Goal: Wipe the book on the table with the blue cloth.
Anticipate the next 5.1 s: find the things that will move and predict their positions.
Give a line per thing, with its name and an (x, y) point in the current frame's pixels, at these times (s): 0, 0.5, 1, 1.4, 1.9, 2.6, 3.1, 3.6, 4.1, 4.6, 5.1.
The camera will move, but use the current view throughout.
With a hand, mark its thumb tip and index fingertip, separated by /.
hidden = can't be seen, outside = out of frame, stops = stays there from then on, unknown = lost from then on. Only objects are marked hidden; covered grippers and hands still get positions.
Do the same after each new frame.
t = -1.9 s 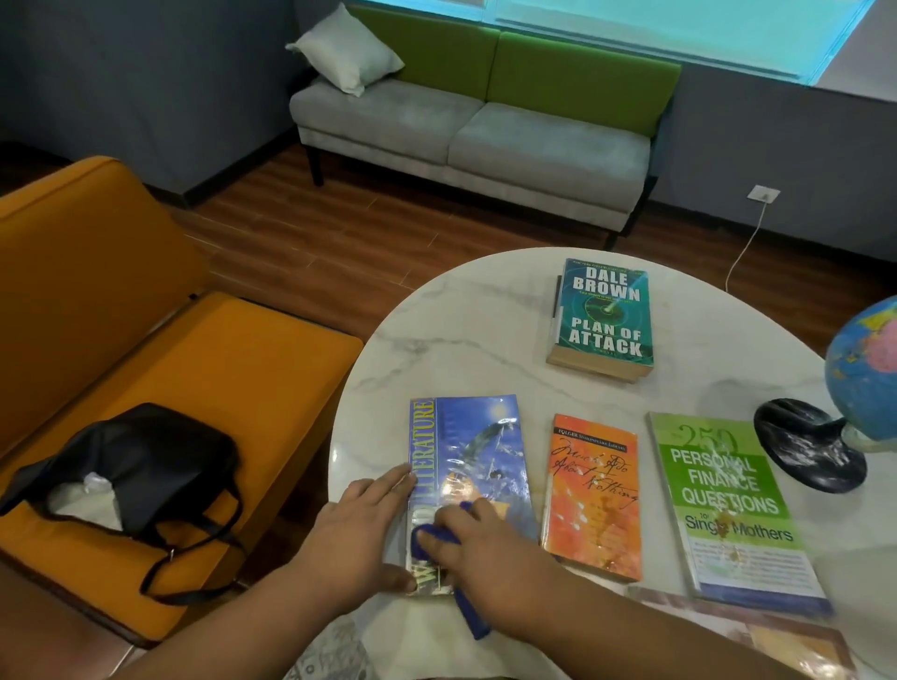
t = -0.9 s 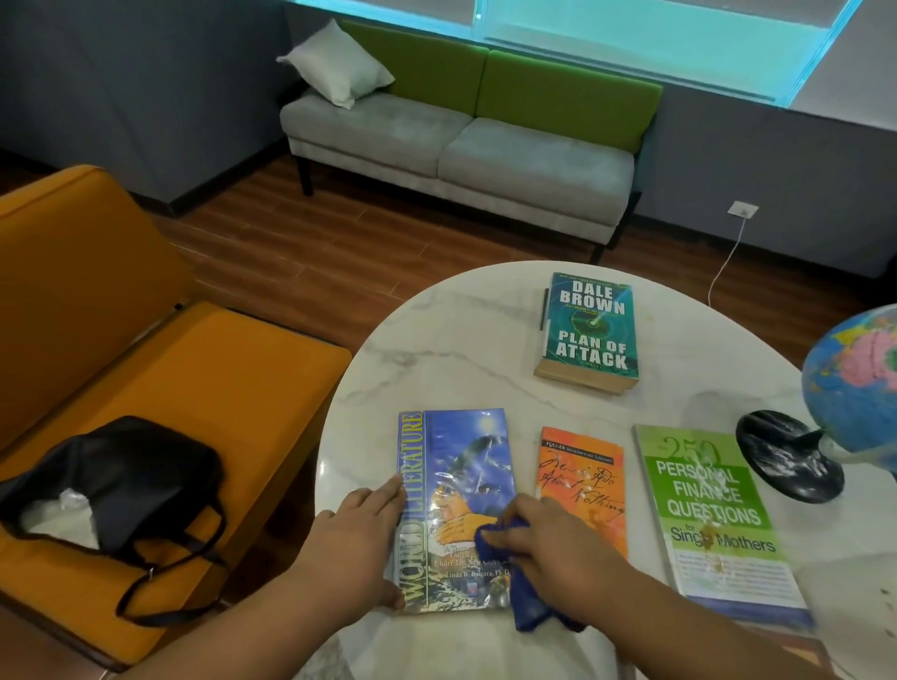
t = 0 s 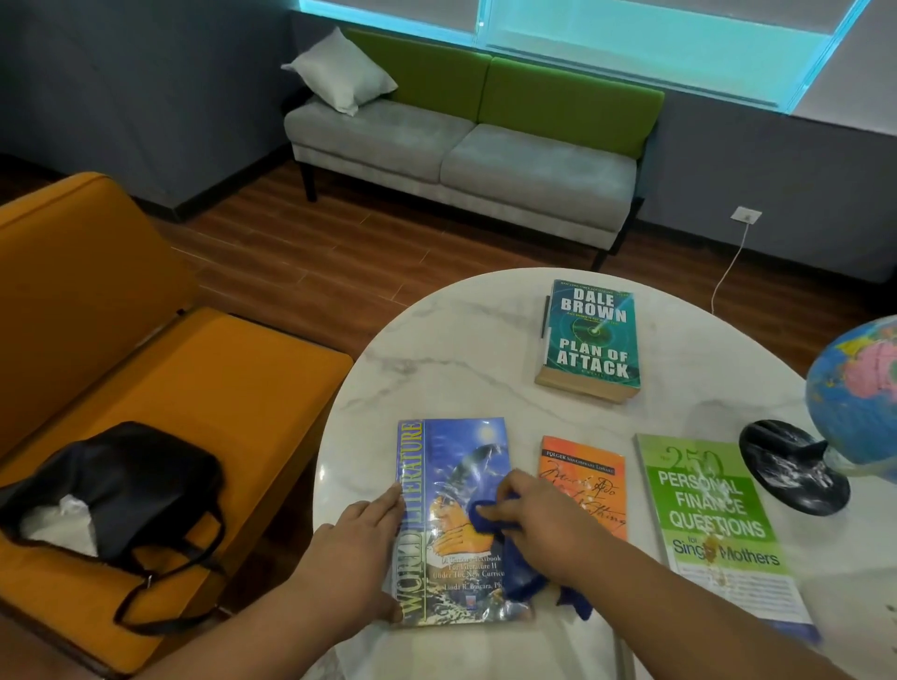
blue cloth: (512, 558) (493, 559) (515, 527) (512, 514) (492, 486) (498, 525) (499, 527) (493, 532) (490, 527) (479, 519) (474, 494)
left hand: (413, 603)/(417, 481) (413, 600)/(418, 481) (414, 601)/(417, 481) (414, 564)/(409, 445) (414, 569)/(409, 450) stops
right hand: (494, 519)/(475, 501) (488, 531)/(461, 498) (504, 490)/(506, 480) (509, 478)/(491, 450) (508, 463)/(492, 426) (495, 502)/(473, 477) (499, 505)/(485, 482) (493, 506)/(463, 472) (487, 500)/(457, 467) (473, 498)/(435, 456) (489, 493)/(452, 446)

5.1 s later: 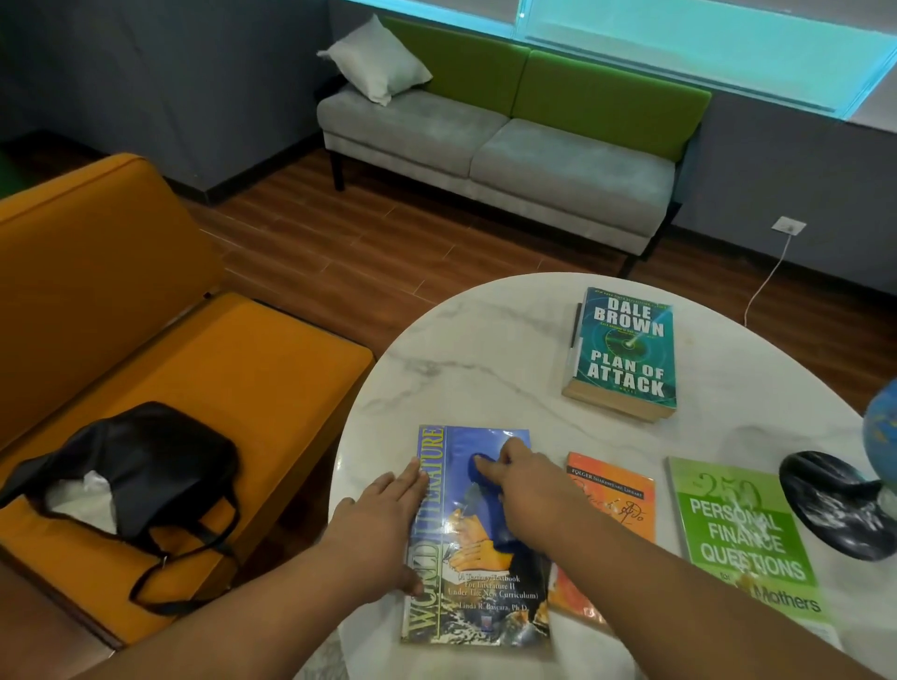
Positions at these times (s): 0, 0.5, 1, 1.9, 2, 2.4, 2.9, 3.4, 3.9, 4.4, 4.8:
blue cloth: (493, 508) (504, 569) (481, 528) (476, 585) (466, 583) (446, 526) (468, 487) (503, 481) (496, 471) (438, 591) (428, 605)
left hand: (426, 586)/(426, 461) (426, 586)/(427, 462) (428, 588)/(428, 461) (424, 578)/(406, 469) (423, 580)/(410, 484) (426, 576)/(406, 479) (426, 577)/(406, 471) (429, 579)/(413, 467) (429, 582)/(423, 468) (421, 571)/(420, 471) (412, 540)/(420, 470)
right hand: (509, 508)/(473, 456) (500, 532)/(465, 505) (476, 574)/(436, 531) (479, 636)/(420, 588) (485, 621)/(428, 576) (458, 553)/(407, 513) (454, 469)/(428, 424) (488, 481)/(479, 444) (496, 465)/(468, 401) (453, 643)/(422, 606) (444, 655)/(417, 642)

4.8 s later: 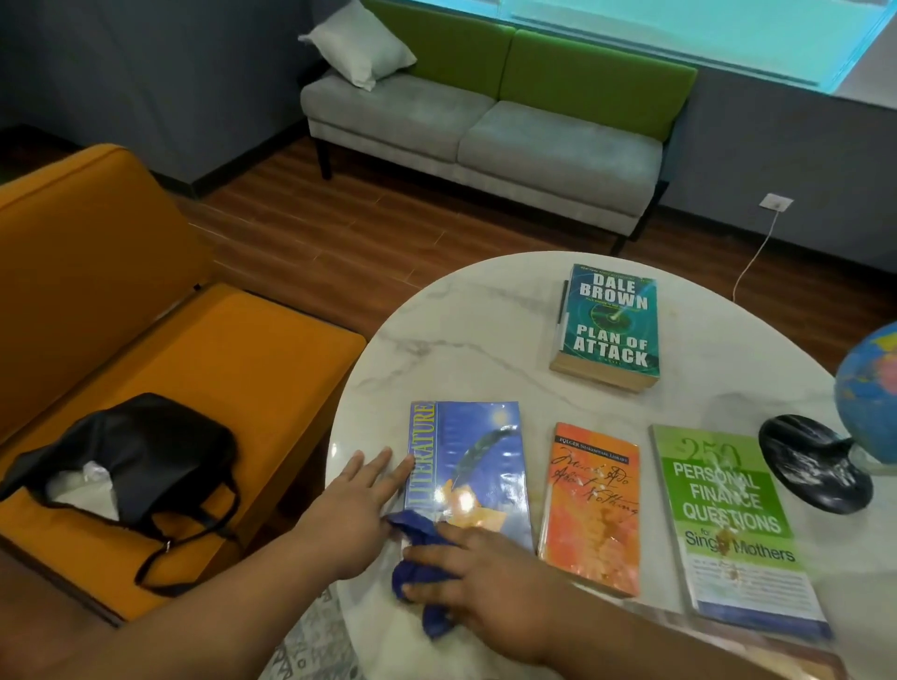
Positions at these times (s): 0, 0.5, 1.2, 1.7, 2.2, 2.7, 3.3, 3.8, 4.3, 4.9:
blue cloth: (423, 568) (499, 505) (467, 548) (425, 525) (411, 466) (479, 465) (467, 568) (551, 614) (646, 531) (687, 572)
blue World Literature book: (467, 499) (467, 499) (467, 499) (467, 499) (467, 499) (467, 499) (467, 499) (467, 499) (472, 504) (476, 479)
left hand: (406, 509)/(413, 443) (421, 549)/(414, 444) (421, 560)/(413, 443) (421, 557)/(404, 444) (422, 552)/(398, 441) (421, 554)/(395, 442) (419, 555)/(406, 452) (452, 580)/(411, 530) (455, 575)/(414, 571) (425, 513)/(422, 503)
right hand: (439, 611)/(414, 602) (512, 595)/(479, 542) (491, 635)/(453, 580) (446, 569)/(408, 534) (422, 490)/(385, 471) (490, 515)/(450, 463) (480, 613)/(445, 590) (566, 607)/(524, 601) (674, 541)/(620, 534) (679, 546)/(638, 516)

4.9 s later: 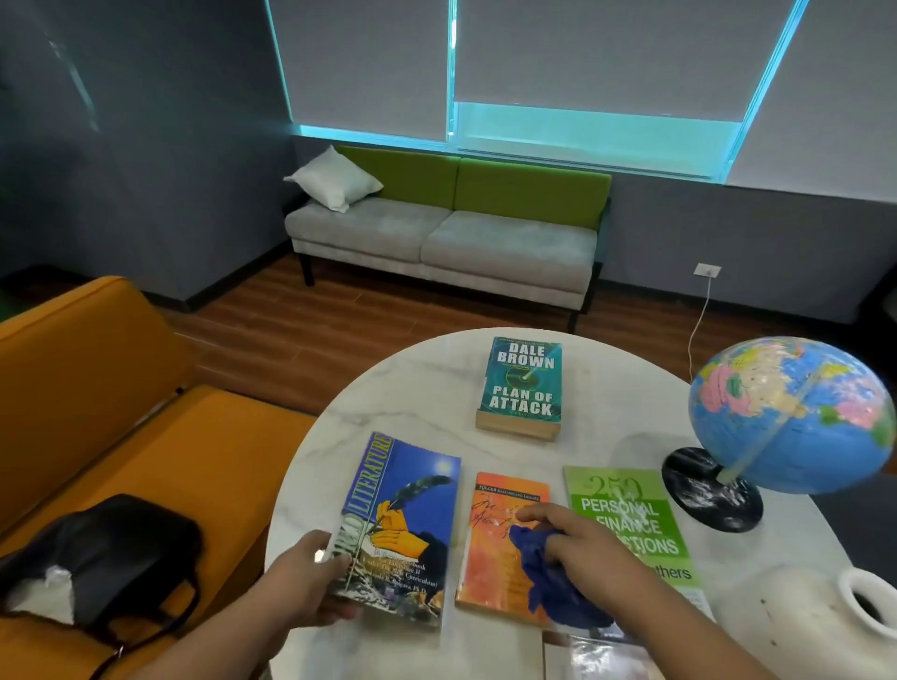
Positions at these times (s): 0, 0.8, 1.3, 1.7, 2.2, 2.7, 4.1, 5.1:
blue cloth: (554, 578) (559, 514) (575, 428) (569, 431) (580, 474) (580, 612) (491, 612) (495, 598)
blue World Literature book: (397, 526) (500, 423) (529, 367) (522, 367) stops
small orange paperback book: (505, 547) (505, 547) (505, 547) (505, 547) (505, 547) (496, 542) (480, 541) (480, 541)
left hand: (346, 558)/(346, 551) (450, 461)/(454, 447) (364, 495)/(370, 495) (342, 517)/(347, 517) (375, 529)/(380, 530) (441, 576)/(457, 572) (425, 632)/(456, 571) (420, 632)/(455, 574)
right hand: (548, 556)/(512, 533) (537, 453)/(531, 470) (559, 409)/(564, 422) (555, 403)/(550, 397) (563, 430)/(562, 448) (558, 568)/(531, 557) (476, 590)/(473, 577) (480, 589)/(472, 565)

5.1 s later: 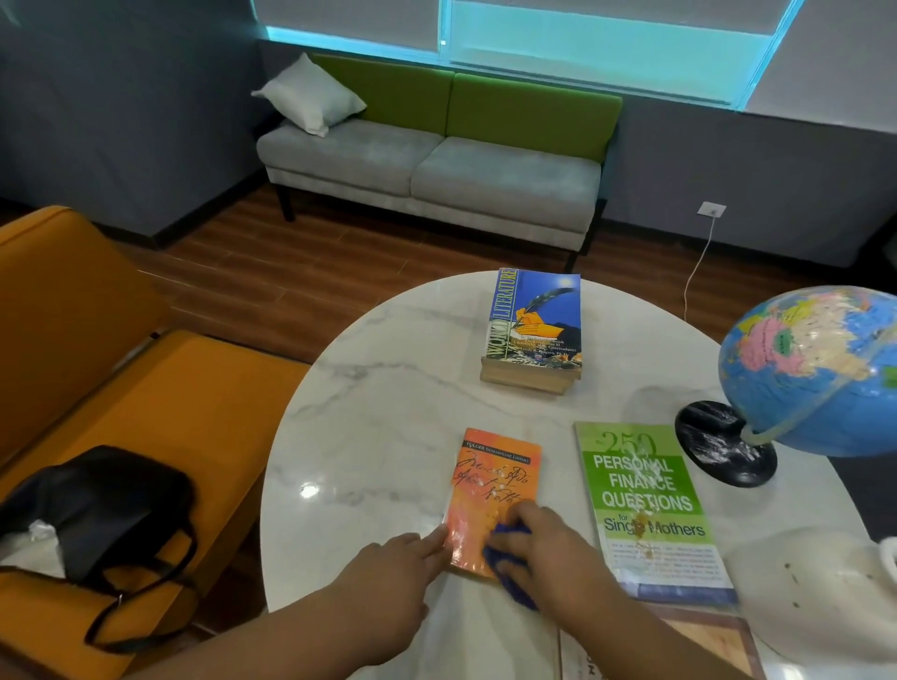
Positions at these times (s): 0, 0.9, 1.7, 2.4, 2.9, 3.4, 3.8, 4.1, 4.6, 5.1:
blue cloth: (507, 561) (506, 540) (509, 498) (491, 529) (488, 504) (482, 530) (513, 519) (522, 499) (494, 483) (502, 464)
left hand: (430, 598)/(465, 537) (427, 600)/(461, 538) (426, 601)/(460, 539) (424, 604)/(462, 536) (410, 601)/(450, 544) (401, 603)/(449, 545) (418, 598)/(450, 540) (443, 568)/(465, 506) stops
right hand: (492, 553)/(482, 527) (503, 534)/(479, 503) (498, 505)/(488, 500) (474, 548)/(456, 525) (480, 527)/(456, 490) (465, 539)/(447, 520) (496, 523)/(483, 502) (513, 495)/(498, 475) (489, 494)/(468, 467) (508, 480)/(483, 442)

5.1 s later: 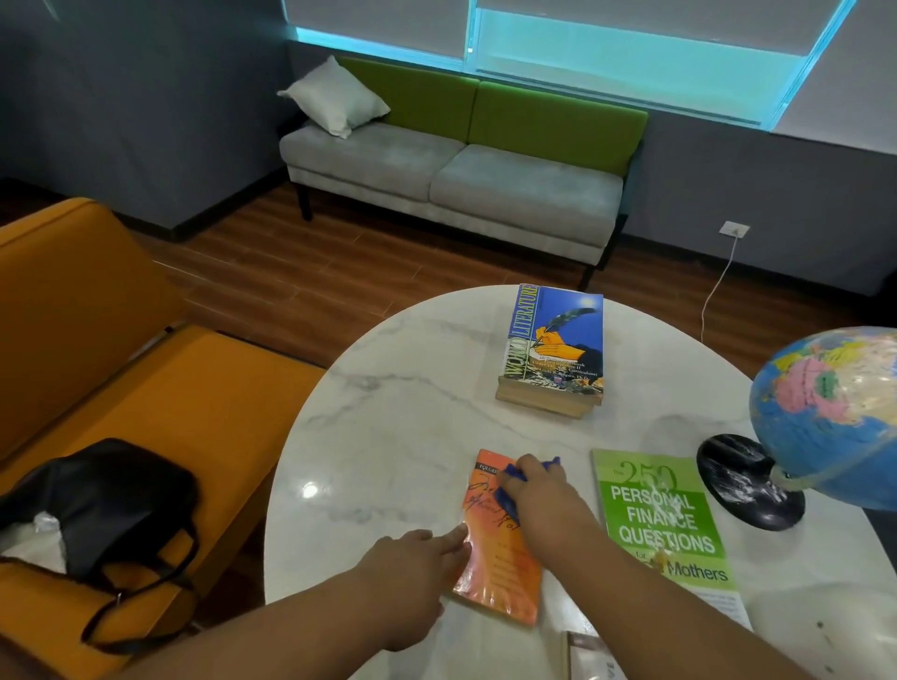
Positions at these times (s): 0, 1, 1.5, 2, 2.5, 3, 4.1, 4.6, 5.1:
blue cloth: (516, 489) (522, 496) (484, 512) (498, 452) (503, 543) (507, 559) (519, 556) (516, 504) (584, 536)
small orange paperback book: (505, 533) (505, 533) (505, 533) (505, 533) (505, 533) (505, 533) (505, 534) (529, 545) (512, 553)
left hand: (443, 597)/(475, 538) (443, 600)/(477, 538) (429, 606)/(465, 546) (425, 599)/(464, 545) (425, 594)/(464, 543) (434, 573)/(449, 571) (473, 574)/(483, 567) (486, 545)/(501, 535) (456, 544)/(480, 528)
right hand: (522, 507)/(497, 465) (512, 506)/(495, 473) (483, 521)/(456, 489) (497, 482)/(468, 443) (507, 595)/(482, 571) (505, 582)/(470, 533) (513, 573)/(493, 531) (517, 514)/(493, 477) (565, 514)/(550, 505)

